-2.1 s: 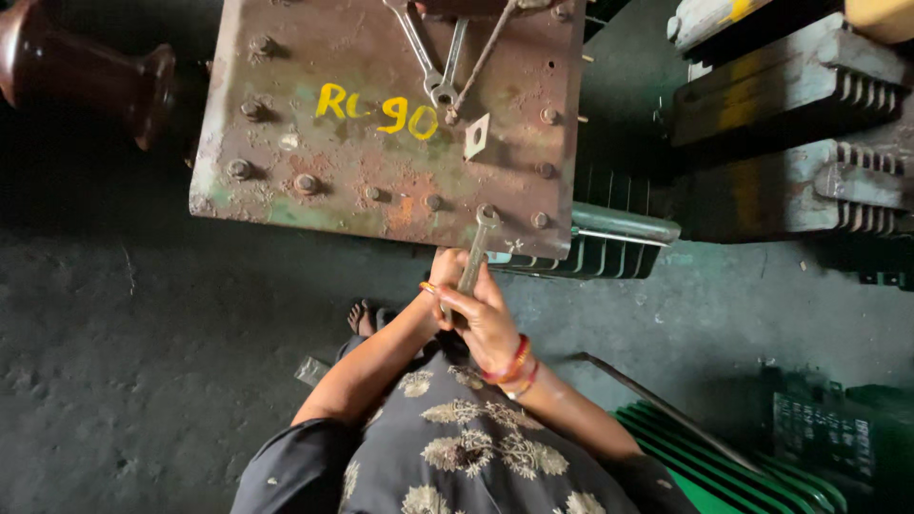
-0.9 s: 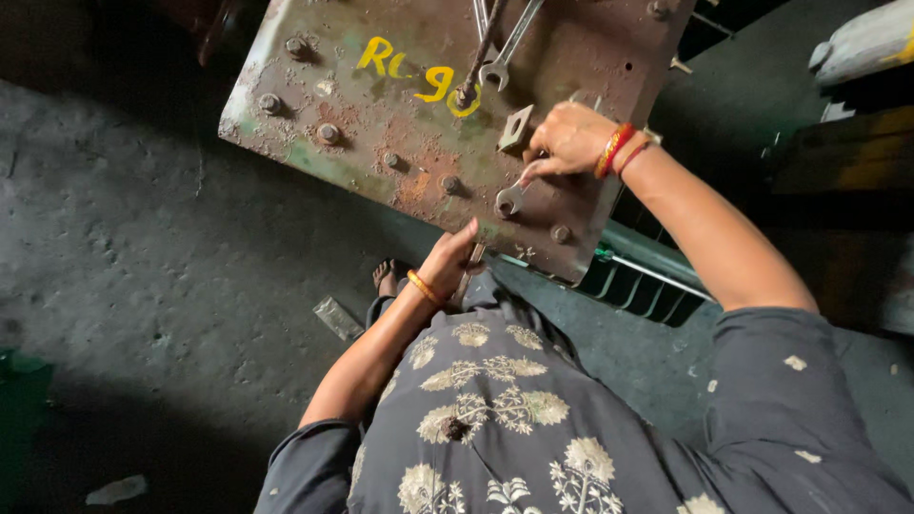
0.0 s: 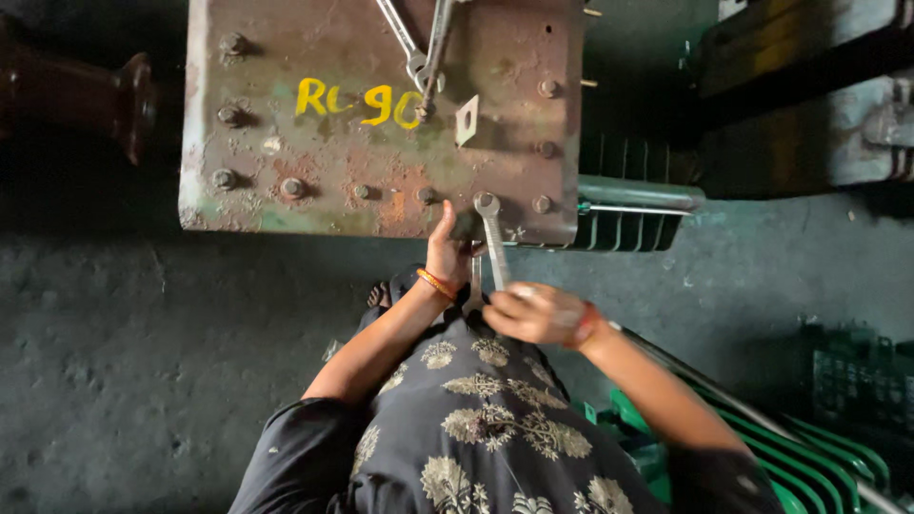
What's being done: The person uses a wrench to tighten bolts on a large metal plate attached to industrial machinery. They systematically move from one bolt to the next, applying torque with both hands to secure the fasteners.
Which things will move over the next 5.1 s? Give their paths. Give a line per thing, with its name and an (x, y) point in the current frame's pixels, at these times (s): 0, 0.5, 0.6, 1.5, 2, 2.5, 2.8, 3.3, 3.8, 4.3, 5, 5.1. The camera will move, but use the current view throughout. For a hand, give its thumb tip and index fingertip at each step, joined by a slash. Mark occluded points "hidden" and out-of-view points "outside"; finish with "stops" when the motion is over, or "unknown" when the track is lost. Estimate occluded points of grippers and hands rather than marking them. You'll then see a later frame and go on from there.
large silver open-ended wrench: (498, 261) (413, 174) (424, 147) (476, 261) (433, 146) (534, 183) (542, 211) (555, 230) (514, 152) (469, 145) (481, 145) (483, 142)
slim silver open-ended wrench: (476, 267) (471, 260) (469, 259) (470, 261) (470, 263) (468, 265) (472, 269) (485, 264) (464, 276) (448, 275) (440, 274) (439, 271)
rusty hex bolt: (486, 201) (477, 194) (478, 194) (475, 202) (474, 197) (471, 201) (480, 201) (504, 193) (476, 199) (451, 205) (442, 202) (441, 197)
left hand: (443, 206)/(480, 213) (430, 197)/(464, 200) (439, 198)/(466, 205) (422, 209)/(465, 210) (414, 204)/(454, 204) (416, 210)/(460, 217) (432, 206)/(468, 214) (471, 204)/(489, 216) (451, 208)/(467, 234) (431, 211)/(448, 238) (420, 204)/(441, 232) (417, 198)/(439, 227)
right hand: (506, 312)/(486, 309) (366, 193)/(371, 180) (373, 154)/(391, 138) (465, 314)/(466, 300) (386, 139)/(398, 123) (534, 188)/(572, 178) (526, 222)/(564, 229) (544, 235)/(570, 245) (518, 164)/(533, 137) (472, 161)/(473, 139) (459, 177)/(470, 164) (469, 149)/(487, 131)

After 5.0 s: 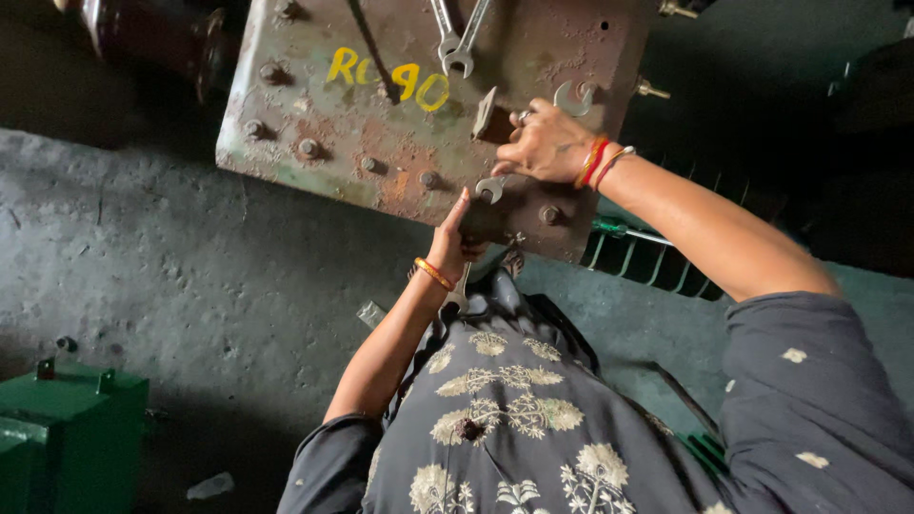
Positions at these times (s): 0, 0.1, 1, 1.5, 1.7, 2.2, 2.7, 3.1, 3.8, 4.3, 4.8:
large silver open-ended wrench: (533, 143) (534, 140) (548, 227) (582, 198) (570, 197) (565, 186) (548, 221) (602, 206) (564, 193) (565, 193) (583, 221)
slim silver open-ended wrench: (466, 266) (465, 262) (489, 259) (486, 277) (481, 279) (478, 268) (487, 247) (484, 274) (476, 274) (485, 246) (489, 269)
rusty hex bolt: (486, 194) (485, 189) (515, 172) (514, 205) (507, 210) (502, 189) (513, 162) (512, 198) (501, 199) (509, 161) (513, 187)
left hand: (461, 191)/(477, 224) (459, 185)/(475, 218) (495, 172)/(511, 190) (488, 203)/(486, 240) (483, 208)/(484, 243) (479, 188)/(482, 223) (488, 168)/(512, 169) (489, 195)/(494, 227) (478, 197)/(484, 231) (487, 165)/(506, 174) (491, 187)/(504, 212)
right hand: (501, 172)/(518, 161) (517, 144)/(543, 129) (542, 236)/(566, 261) (574, 206)/(629, 205) (561, 206)/(613, 199) (558, 178)/(598, 189) (539, 232)/(569, 254) (585, 209)/(633, 230) (557, 191)/(599, 198) (559, 197)/(591, 216) (580, 221)/(610, 250)

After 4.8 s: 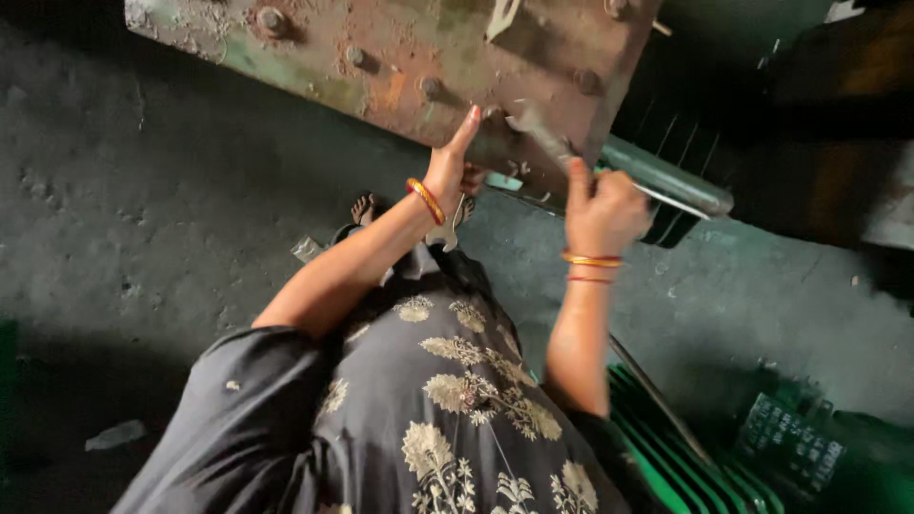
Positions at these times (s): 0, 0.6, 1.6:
large silver open-ended wrench: (568, 158) (556, 126) (539, 161)
slim silver open-ended wrench: (460, 204) (448, 223) (451, 184)
rusty hex bolt: (494, 114) (484, 138) hidden
left hand: (471, 110)/(480, 142) (461, 136)/(456, 177) (472, 90)/(478, 106)
right hand: (567, 157)/(591, 191) (548, 139)/(594, 127) (532, 163)/(549, 191)

